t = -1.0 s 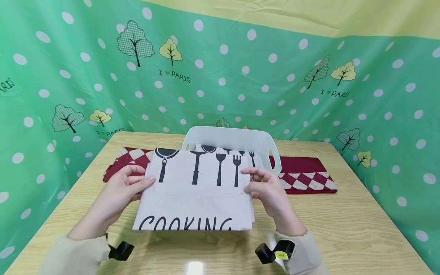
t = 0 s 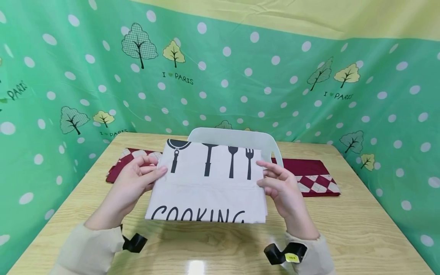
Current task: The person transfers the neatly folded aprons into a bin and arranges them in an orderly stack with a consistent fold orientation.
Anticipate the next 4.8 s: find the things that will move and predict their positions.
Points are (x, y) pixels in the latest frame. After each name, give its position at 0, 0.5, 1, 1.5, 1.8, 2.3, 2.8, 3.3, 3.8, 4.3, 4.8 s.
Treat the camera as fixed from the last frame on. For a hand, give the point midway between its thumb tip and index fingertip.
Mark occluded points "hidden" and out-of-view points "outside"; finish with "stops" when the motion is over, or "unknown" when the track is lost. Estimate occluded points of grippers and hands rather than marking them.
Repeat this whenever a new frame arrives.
white folded apron with black utensil print: (210, 180) (216, 175) (223, 171) (226, 168) (227, 165) (231, 160) (232, 157) stops
left hand: (159, 167) (167, 162) (173, 156) (177, 153) (181, 152) (186, 149) (187, 146) (189, 143) (191, 143) stops
right hand: (256, 172) (261, 168) (267, 161) (268, 155) (269, 154) (272, 149) stops

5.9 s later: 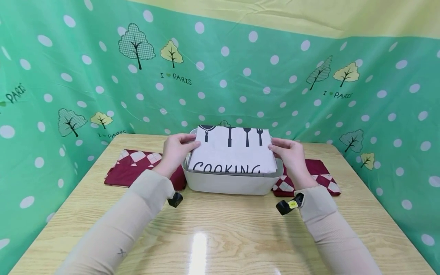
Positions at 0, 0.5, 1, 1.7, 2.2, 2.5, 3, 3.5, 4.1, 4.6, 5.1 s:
white folded apron with black utensil print: (232, 150) (232, 150) (230, 165) stops
left hand: (194, 138) (194, 140) (193, 142) (195, 143) (194, 141) (197, 143) (199, 149) (203, 154) (208, 165) (212, 176) (216, 182)
right hand: (270, 142) (268, 143) (267, 147) (268, 146) (269, 143) (275, 142) (286, 145) (300, 151) (312, 161) (319, 168) (324, 174)

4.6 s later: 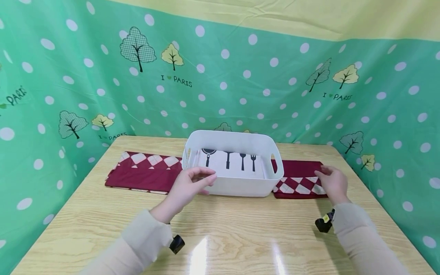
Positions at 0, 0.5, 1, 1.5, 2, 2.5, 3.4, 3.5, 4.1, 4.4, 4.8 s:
burgundy folded apron with diamond band: (305, 179) (305, 179) (305, 179) (305, 179) (305, 179) (309, 175) (308, 177) (307, 179) (307, 184) (308, 186) (306, 188)
left hand: (212, 177) (216, 183) (222, 188) (232, 194) (239, 200) (242, 203) (245, 205) (246, 205) (249, 207) stops
right hand: (319, 170) (324, 176) (321, 176) (317, 181) (316, 183) (316, 183) (318, 186) (319, 187) (320, 191) (321, 194) (322, 196)

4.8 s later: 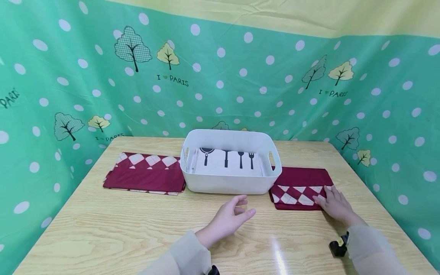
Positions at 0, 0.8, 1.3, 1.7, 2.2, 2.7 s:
burgundy folded apron with diamond band: (302, 187) (304, 192) (304, 196) (305, 199) (306, 203) (307, 207)
left hand: (249, 205) (253, 208) (257, 208) (261, 207) (265, 209) (268, 209)
right hand: (320, 193) (321, 197) (323, 202) (324, 205) (326, 211) (326, 214)

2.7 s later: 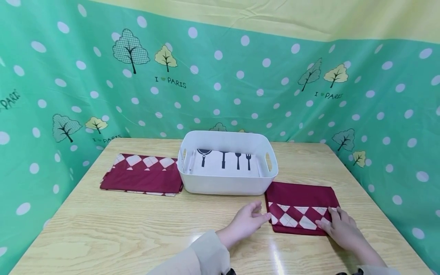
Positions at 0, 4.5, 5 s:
burgundy folded apron with diamond band: (303, 207) (307, 220) (306, 218)
left hand: (264, 210) (277, 215) (275, 216)

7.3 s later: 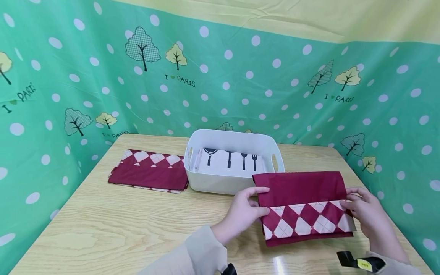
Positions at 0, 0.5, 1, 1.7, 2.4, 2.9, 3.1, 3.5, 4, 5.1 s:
burgundy folded apron with diamond band: (303, 205) (298, 202) (291, 198) (280, 194) (267, 188) (260, 181) (258, 179) (251, 173) (244, 167) (238, 153)
left hand: (269, 201) (261, 196) (254, 190) (240, 182) (226, 172) (218, 165) (215, 162) (207, 156) (198, 151) (191, 146)
right hand: (340, 197) (334, 193) (328, 191) (318, 189) (307, 182) (301, 176) (299, 174) (294, 168) (291, 166) (282, 154)

